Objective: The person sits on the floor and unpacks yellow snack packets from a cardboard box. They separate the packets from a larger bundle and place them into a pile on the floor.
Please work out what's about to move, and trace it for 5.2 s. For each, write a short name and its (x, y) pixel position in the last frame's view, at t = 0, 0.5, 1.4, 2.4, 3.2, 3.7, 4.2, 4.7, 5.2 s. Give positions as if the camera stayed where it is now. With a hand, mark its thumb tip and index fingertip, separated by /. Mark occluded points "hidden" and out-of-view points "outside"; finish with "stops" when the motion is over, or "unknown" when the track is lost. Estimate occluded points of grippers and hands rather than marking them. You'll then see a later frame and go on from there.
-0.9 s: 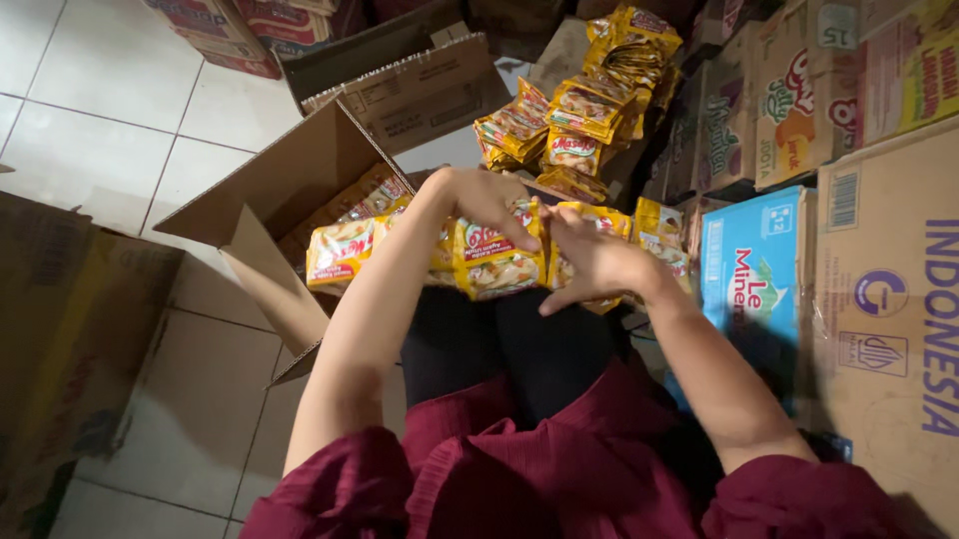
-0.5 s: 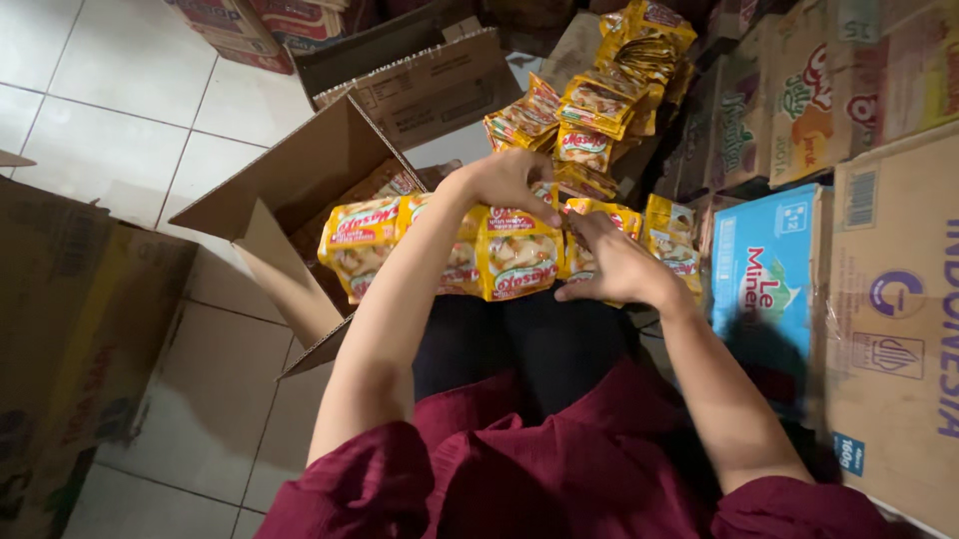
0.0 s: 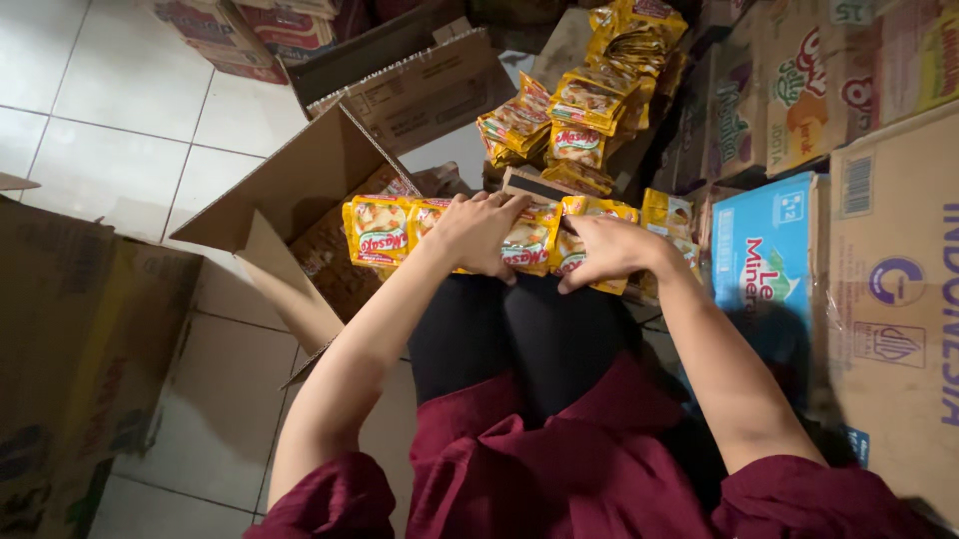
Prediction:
long strip of yellow packets: (450, 235) (444, 253) (450, 270) (453, 260) (452, 308) (508, 281) (579, 273) (584, 277) (587, 264)
short bundle of yellow packets: (596, 240) (611, 231) (594, 232) (598, 235) (576, 231) (646, 191) (670, 230) (672, 229) (678, 241)
left hand: (508, 282)/(526, 195) (520, 264)/(513, 235) (533, 262)/(510, 236) (535, 259)/(529, 237) (477, 265)/(486, 245) (496, 179)/(512, 185) (534, 174)/(550, 172) (536, 179)/(547, 174) (536, 166)/(548, 162)
right hand: (567, 288)/(565, 228) (580, 273)/(566, 240) (593, 257)/(579, 229) (583, 260)/(581, 237) (592, 247)/(579, 224) (646, 182)/(649, 174) (656, 236)/(685, 198) (625, 262)/(646, 206) (620, 219)/(616, 202)

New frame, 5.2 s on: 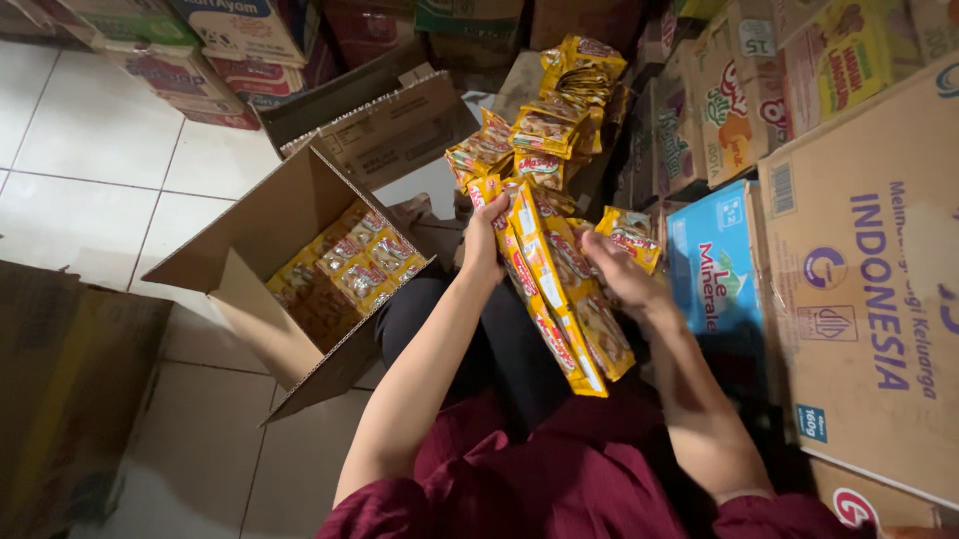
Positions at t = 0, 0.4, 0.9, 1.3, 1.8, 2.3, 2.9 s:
long strip of yellow packets: (557, 284) (559, 278) (570, 234) (581, 233) (572, 230) (487, 257) (503, 275)
left hand: (503, 196)/(513, 191) (513, 182)/(495, 192) (528, 209)/(551, 206) (542, 212)/(548, 181) (613, 257)/(545, 167) (520, 272)/(492, 188) (518, 307)/(512, 229)
right hand: (584, 239)/(579, 225) (563, 295)/(566, 234) (584, 260)/(609, 209) (576, 258)/(611, 207) (540, 317)/(563, 226) (544, 259)/(550, 194) (564, 251)/(533, 224)

